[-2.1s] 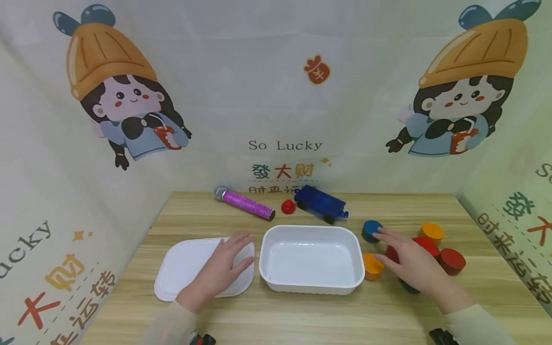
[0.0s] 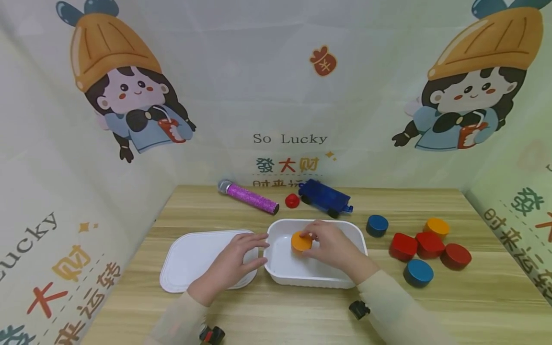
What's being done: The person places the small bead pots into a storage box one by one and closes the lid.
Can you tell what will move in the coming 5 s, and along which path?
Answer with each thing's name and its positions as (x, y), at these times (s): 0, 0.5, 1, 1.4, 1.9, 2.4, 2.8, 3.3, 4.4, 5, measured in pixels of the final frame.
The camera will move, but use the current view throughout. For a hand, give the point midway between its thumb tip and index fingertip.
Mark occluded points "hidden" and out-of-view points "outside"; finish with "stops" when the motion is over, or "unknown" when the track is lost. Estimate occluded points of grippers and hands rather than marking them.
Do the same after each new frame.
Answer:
round orange bead pot: (301, 242) (282, 240) stops
round blue bead pot: (418, 273) (418, 273) (418, 273) (418, 273) (418, 273) (418, 273) (418, 270) (415, 268) (326, 252) (292, 261)
right hand: (292, 240) (273, 236) (273, 237) (297, 242) (338, 243) (380, 251) (398, 265) (396, 266) (315, 250) (282, 258)

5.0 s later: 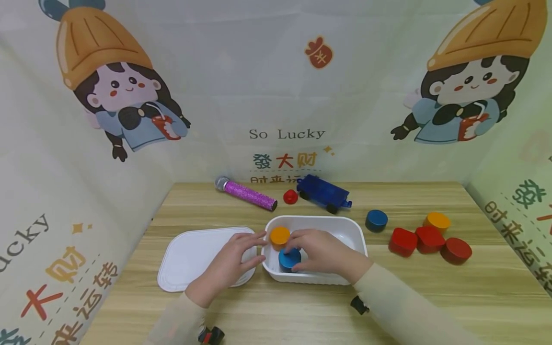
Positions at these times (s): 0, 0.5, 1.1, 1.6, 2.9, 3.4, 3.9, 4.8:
round blue bead pot: (290, 259) (278, 261) stops
square red bead pot: (403, 241) (403, 241) (403, 241) (403, 241) (402, 241) (402, 241) (390, 230) (323, 236)
right hand: (280, 256) (271, 258) (281, 255) (318, 243) (386, 236) (386, 236) (374, 228) (312, 234)

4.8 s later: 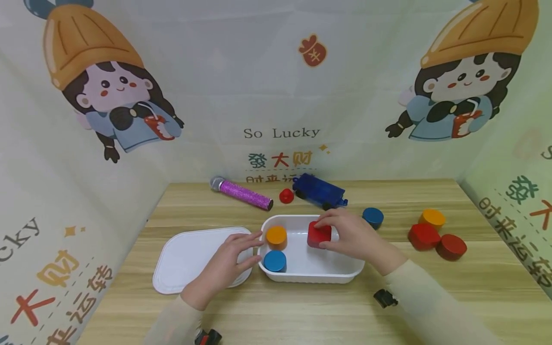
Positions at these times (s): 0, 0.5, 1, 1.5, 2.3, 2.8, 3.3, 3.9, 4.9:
square red bead pot: (319, 235) (303, 239) (298, 238) stops
round blue bead pot: (373, 218) (373, 218) (373, 218) (373, 218) (373, 218) (371, 218) (372, 219) (376, 218) (334, 242)
right hand: (308, 233) (293, 236) (288, 235) (299, 229) (339, 212) (352, 211) (355, 214) (358, 215) (320, 240)

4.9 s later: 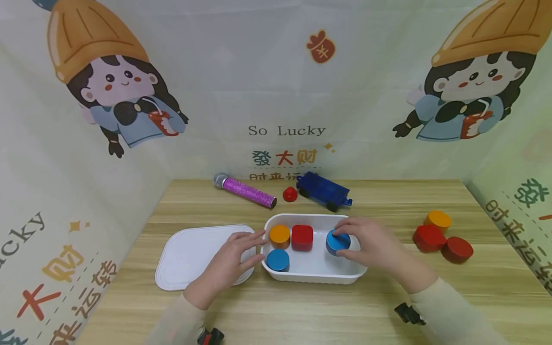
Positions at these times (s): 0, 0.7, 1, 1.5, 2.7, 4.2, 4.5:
round blue bead pot: (338, 242) (309, 259) (303, 261) stops
right hand: (324, 239) (298, 256) (293, 258) (294, 257) (366, 241) (411, 234) (409, 233)

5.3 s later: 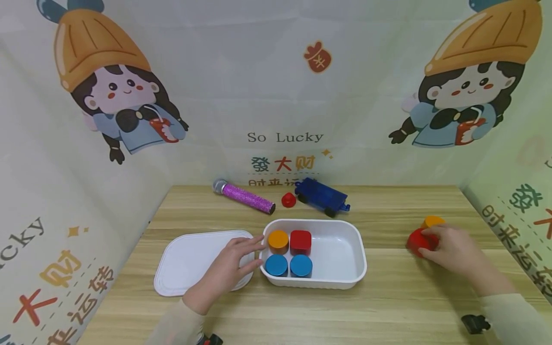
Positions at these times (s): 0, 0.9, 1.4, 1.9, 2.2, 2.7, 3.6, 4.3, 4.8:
square red bead pot: (422, 242) (364, 226) (335, 237) (328, 244) (326, 243) stops
right hand: (403, 238) (352, 226) (324, 238) (317, 242) (315, 241) (315, 239) (391, 233) (431, 246) (431, 248)

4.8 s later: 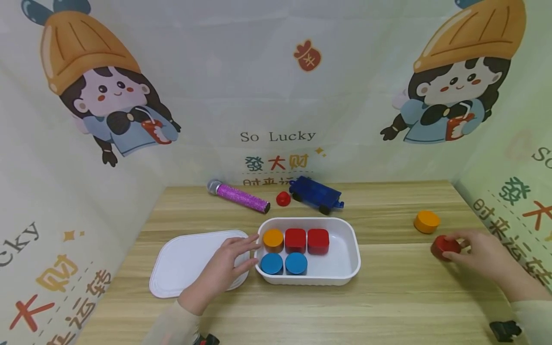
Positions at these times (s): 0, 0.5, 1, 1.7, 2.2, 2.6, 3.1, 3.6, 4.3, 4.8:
round red bead pot: (446, 247) (420, 248) (378, 241) (334, 251) (323, 263) stops
right hand: (424, 243) (401, 244) (364, 240) (322, 250) (314, 259) (312, 260) (313, 260) (343, 241) (402, 227) (408, 217)

